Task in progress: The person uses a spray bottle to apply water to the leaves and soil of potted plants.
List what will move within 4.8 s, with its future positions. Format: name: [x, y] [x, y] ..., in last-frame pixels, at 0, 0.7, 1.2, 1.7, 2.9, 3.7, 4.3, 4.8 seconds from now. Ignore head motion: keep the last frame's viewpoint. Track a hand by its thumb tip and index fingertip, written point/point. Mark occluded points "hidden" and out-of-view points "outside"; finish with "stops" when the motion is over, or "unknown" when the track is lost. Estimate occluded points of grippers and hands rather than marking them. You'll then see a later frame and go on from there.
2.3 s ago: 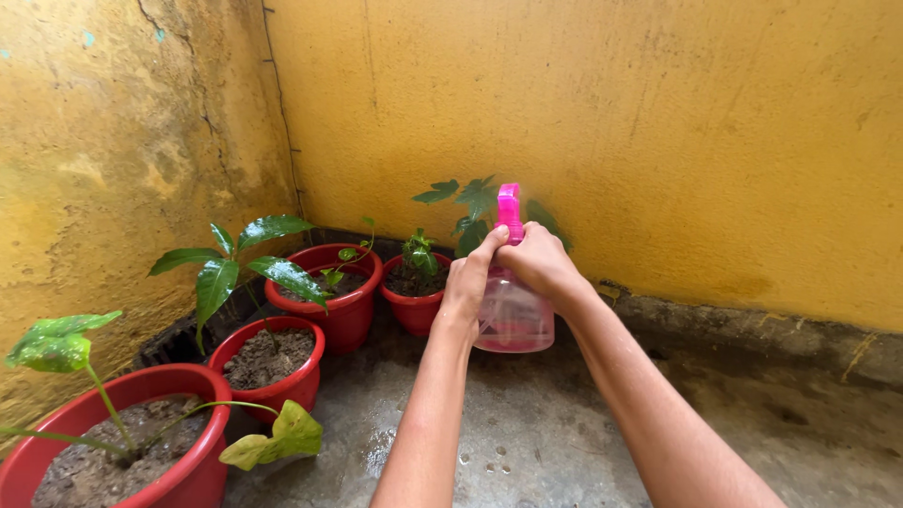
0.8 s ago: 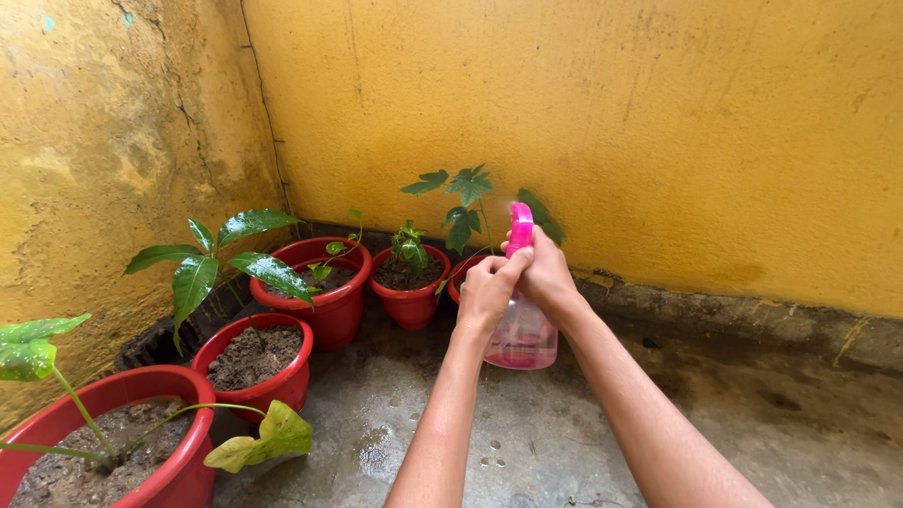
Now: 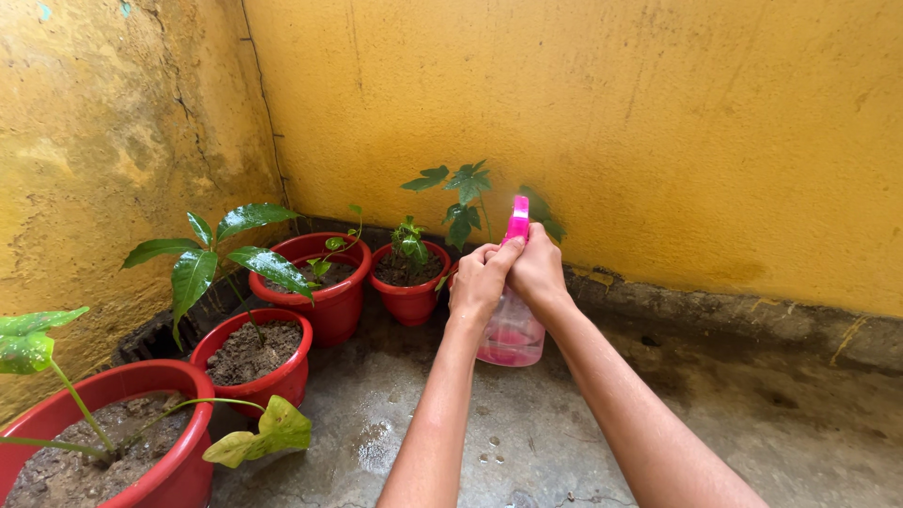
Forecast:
right hand: [498, 241]/[515, 239] [486, 247]/[513, 247] [481, 255]/[510, 251] [481, 256]/[512, 255] stops

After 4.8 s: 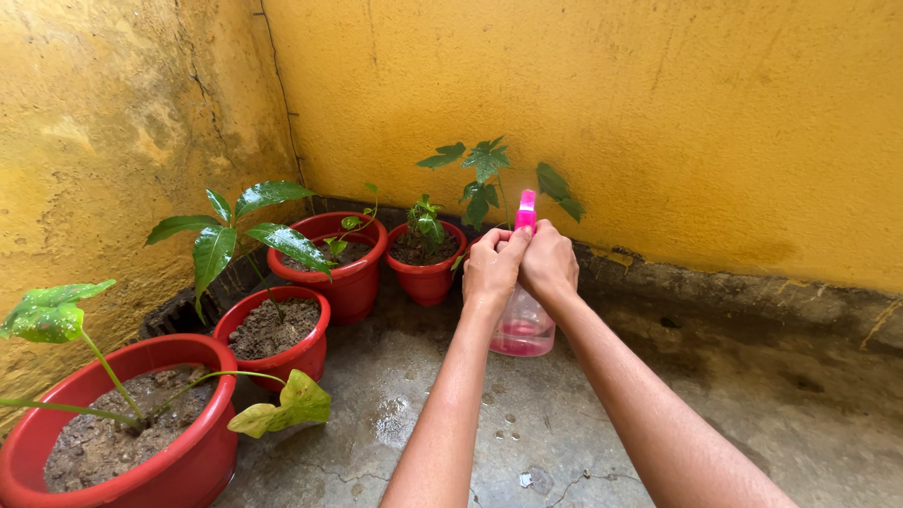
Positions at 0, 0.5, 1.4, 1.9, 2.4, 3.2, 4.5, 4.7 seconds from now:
clear spray bottle with pink nozzle: [523, 286] [525, 284] [525, 289] [523, 286] [521, 287] [508, 290] [514, 328] [527, 340]
left hand: [528, 227]/[518, 242] [532, 229]/[519, 243] [526, 231]/[516, 247] [531, 231]/[515, 242] [527, 230]/[513, 243] [514, 232]/[507, 251] [518, 278]/[523, 297] [534, 293]/[531, 316]
right hand: [505, 234]/[529, 236] [501, 237]/[522, 236] [506, 236]/[524, 241] [500, 236]/[524, 233] [503, 236]/[527, 240] [493, 244]/[506, 242] [508, 282]/[517, 286] [518, 298]/[523, 301]

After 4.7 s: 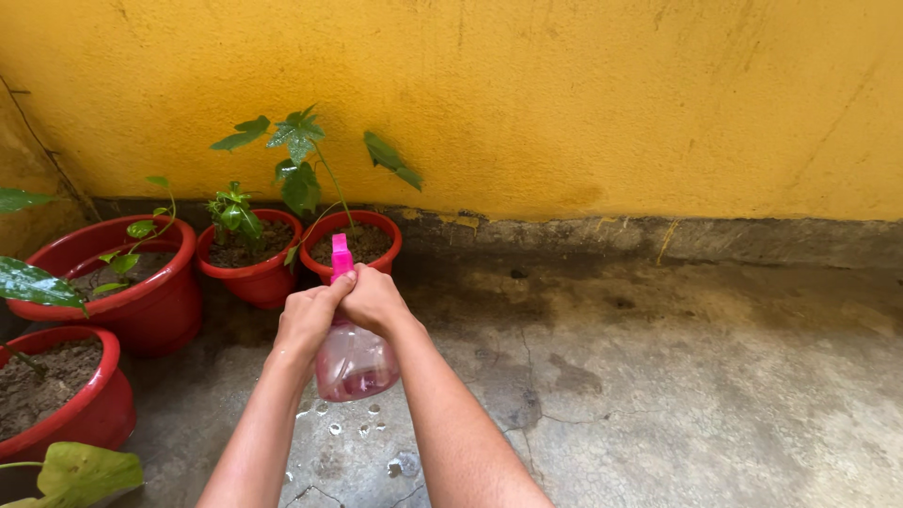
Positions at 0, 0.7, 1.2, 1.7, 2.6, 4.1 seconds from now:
left hand: [346, 277]/[351, 302] [352, 276]/[351, 297] [352, 269]/[350, 283] [341, 270]/[333, 274] [331, 265]/[328, 276] [312, 266]/[319, 287]

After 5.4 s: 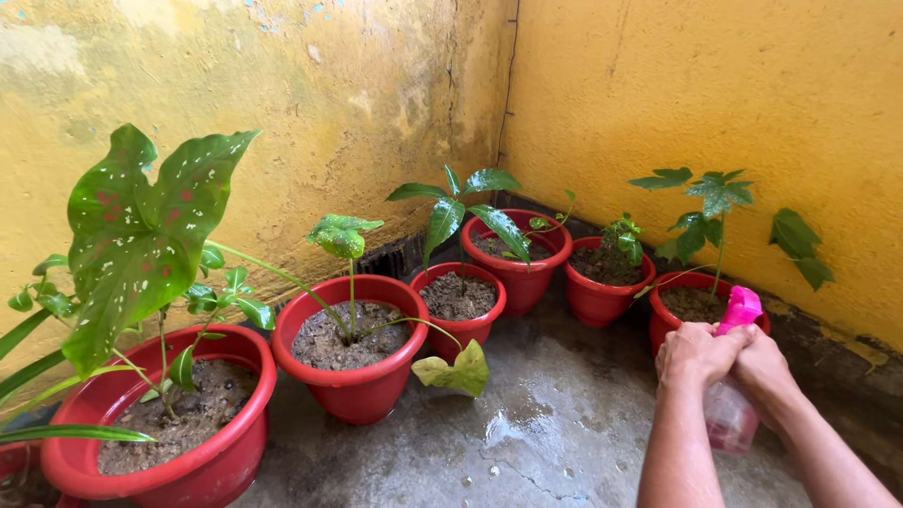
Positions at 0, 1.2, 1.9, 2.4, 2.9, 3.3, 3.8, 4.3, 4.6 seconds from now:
clear spray bottle with pink nozzle: [729, 381] [726, 377] [758, 404] [781, 414] [786, 423] [770, 419] [767, 416] stops
left hand: [775, 326]/[741, 330] [753, 318]/[722, 335] [791, 347]/[757, 362] [818, 376]/[787, 368] [823, 375]/[785, 377] [806, 374]/[776, 379] [806, 368]/[776, 370] [801, 370]/[773, 373] [805, 365]/[778, 365]
right hand: [720, 338]/[716, 339] [721, 323]/[727, 329] [754, 352]/[757, 355] [777, 367]/[782, 360] [786, 375]/[788, 379] [770, 370]/[770, 370] [769, 362]/[770, 366] [756, 365]/[758, 354] [760, 359]/[768, 356]

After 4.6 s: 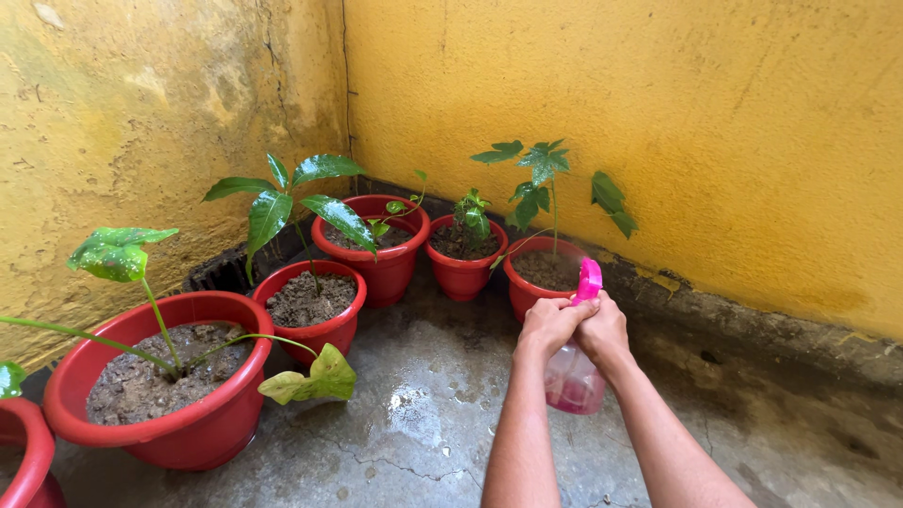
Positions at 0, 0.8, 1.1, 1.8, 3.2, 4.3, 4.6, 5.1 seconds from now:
clear spray bottle with pink nozzle: [578, 347] [581, 349] [573, 351] [554, 343] [464, 326] [473, 332] [474, 320] [464, 330]
left hand: [597, 303]/[583, 307] [598, 304]/[587, 305] [588, 302]/[575, 310] [570, 299]/[558, 304] [472, 275]/[462, 283] [487, 283]/[484, 286] [489, 277]/[477, 277] [478, 277]/[473, 281]
right hand: [570, 304]/[578, 299] [569, 306]/[576, 296] [566, 307]/[570, 295] [543, 302]/[546, 289] [455, 280]/[463, 274] [463, 288]/[477, 284] [467, 279]/[475, 272] [460, 282]/[474, 283]

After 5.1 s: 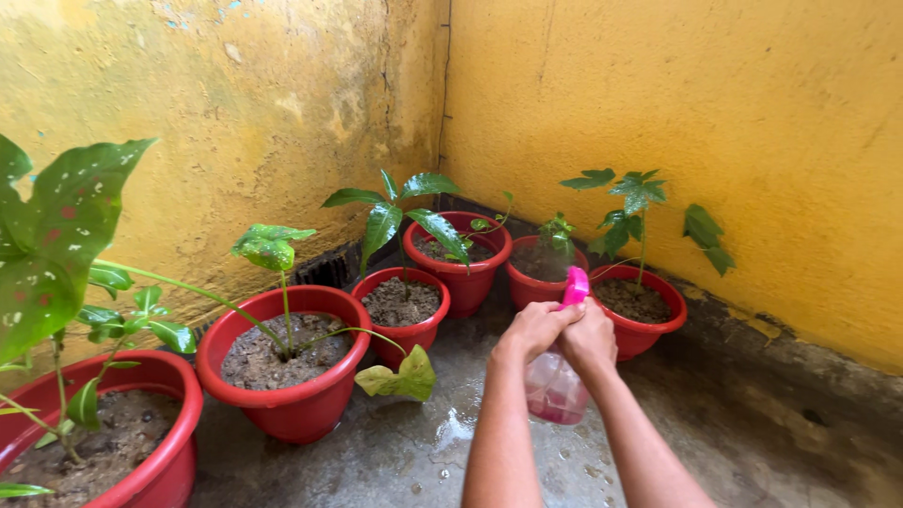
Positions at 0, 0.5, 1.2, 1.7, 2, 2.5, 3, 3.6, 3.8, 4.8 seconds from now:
clear spray bottle with pink nozzle: [562, 356] [512, 327] [497, 336] [494, 330] [496, 332] [496, 329] [501, 339] [508, 343] [513, 344] [496, 361]
left hand: [583, 305]/[572, 309] [528, 279]/[508, 291] [510, 284]/[501, 288] [509, 278]/[494, 286] [509, 281]/[496, 292] [504, 279]/[498, 289] [513, 286]/[502, 299] [521, 296]/[509, 300] [526, 295]/[516, 301] [481, 299]/[466, 322]
right hand: [560, 308]/[572, 311] [502, 288]/[502, 292] [485, 291]/[495, 295] [481, 290]/[482, 290] [483, 292]/[482, 296] [485, 283]/[492, 287] [487, 294]/[497, 301] [492, 301]/[501, 291] [498, 303]/[509, 299] [472, 326]/[479, 323]

